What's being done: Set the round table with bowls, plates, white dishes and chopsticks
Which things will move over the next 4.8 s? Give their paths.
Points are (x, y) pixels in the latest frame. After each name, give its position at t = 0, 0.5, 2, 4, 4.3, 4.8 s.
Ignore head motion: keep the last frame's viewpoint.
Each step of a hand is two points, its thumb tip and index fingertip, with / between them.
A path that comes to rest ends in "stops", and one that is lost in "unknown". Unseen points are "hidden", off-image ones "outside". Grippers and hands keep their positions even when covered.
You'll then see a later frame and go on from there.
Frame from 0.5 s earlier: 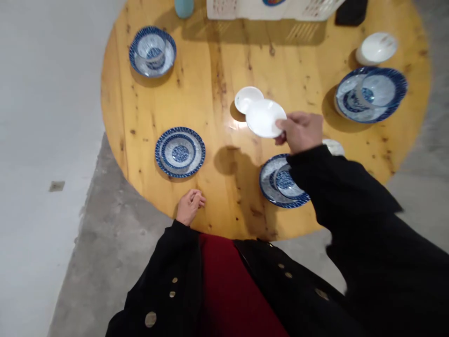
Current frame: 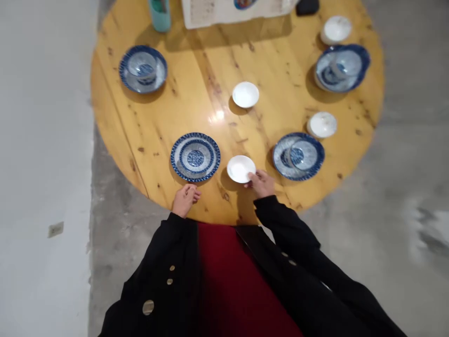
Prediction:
small white dish: (246, 95) (246, 95) (246, 95) (247, 111) (241, 161) (213, 214)
left hand: (199, 188)/(198, 191) (232, 179)/(229, 187) (232, 176)/(232, 183) (212, 195)/(212, 202) (211, 190)/(215, 187) (198, 227)/(198, 232)
right hand: (249, 176)/(249, 178) (246, 178)/(244, 178) (247, 175)/(244, 174) (246, 115)/(248, 119) (242, 166)/(244, 167) (219, 227)/(217, 219)

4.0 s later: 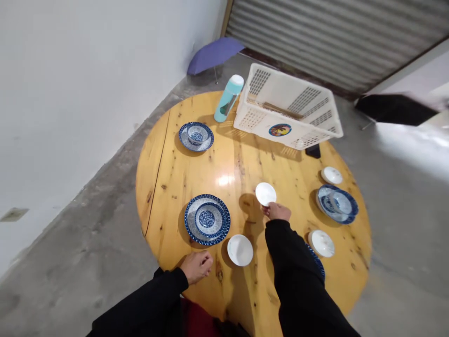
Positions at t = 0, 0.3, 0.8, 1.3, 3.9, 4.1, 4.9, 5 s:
small white dish: (266, 194) (250, 237) (204, 287) outside (194, 166) stops
left hand: (212, 259)/(210, 267) (220, 256)/(221, 253) (190, 292)/(187, 299) outside (187, 160)/(185, 162) (190, 159)/(188, 162) stops
right hand: (268, 200)/(269, 203) (256, 246)/(256, 247) (212, 306)/(211, 293) outside (192, 172)/(193, 173) (193, 172)/(196, 173) (193, 169)/(195, 171) (193, 168)/(195, 171)

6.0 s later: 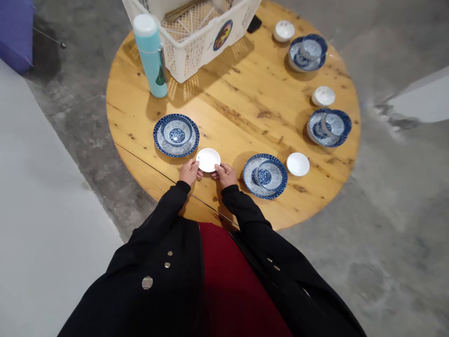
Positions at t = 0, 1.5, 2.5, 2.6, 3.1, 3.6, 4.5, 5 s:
small white dish: (208, 160) (212, 151) stops
left hand: (200, 162)/(200, 166) (188, 184)/(187, 189) (328, 259)/(319, 260) (336, 264)/(329, 265) (386, 236)/(380, 240) (441, 194)/(437, 199) outside (432, 43)/(429, 49)
right hand: (214, 164)/(215, 165) (223, 197)/(220, 197) (354, 281)/(333, 269) (361, 286)/(338, 274) (394, 258)/(362, 250) unknown

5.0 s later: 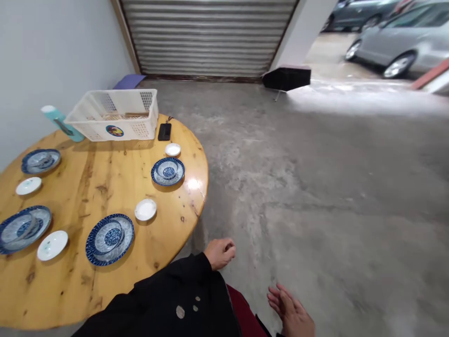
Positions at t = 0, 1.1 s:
left hand: (234, 250)/(236, 255) (210, 165)/(212, 170)
right hand: (279, 289)/(277, 287) (228, 146)/(228, 153)

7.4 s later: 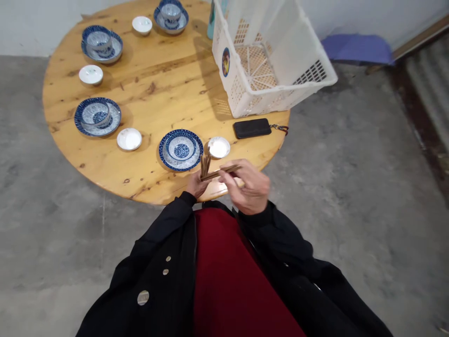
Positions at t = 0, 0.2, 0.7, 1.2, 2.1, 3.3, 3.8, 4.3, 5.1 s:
bundle of wooden chopsticks: (205, 168) (201, 164) (223, 163) (213, 164) (216, 159) hidden hidden (178, 165) (176, 167)
pair of wooden chopsticks: (222, 172) hidden (255, 160) (231, 161) (225, 168) (218, 143) stops
left hand: (217, 177)/(212, 177) (213, 172)/(208, 179) (224, 177)/(222, 177) (224, 178)/(224, 185) (225, 172)/(220, 180) unknown
right hand: (226, 172)/(219, 177) (371, 135)/(366, 129) (255, 138)/(258, 145) (225, 139)/(232, 144) (220, 155)/(220, 160) (217, 147)/(219, 146) (218, 144)/(222, 146) unknown

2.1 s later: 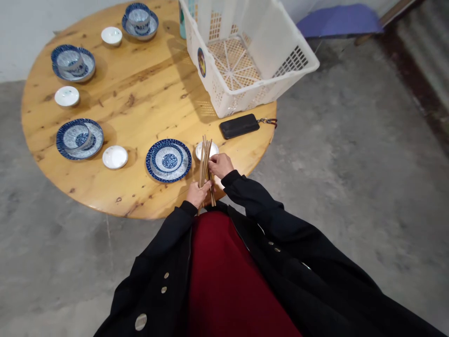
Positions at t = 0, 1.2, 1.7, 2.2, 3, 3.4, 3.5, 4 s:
bundle of wooden chopsticks: (203, 168) hidden hidden (166, 181) (164, 183) (164, 182) (164, 183) (174, 192)
pair of wooden chopsticks: (211, 180) (204, 152) (204, 153) (205, 153) (205, 153) (206, 153) (207, 154) (201, 156)
right hand: (207, 163)/(208, 168) (205, 153)/(208, 151) (205, 151)/(210, 151) unknown

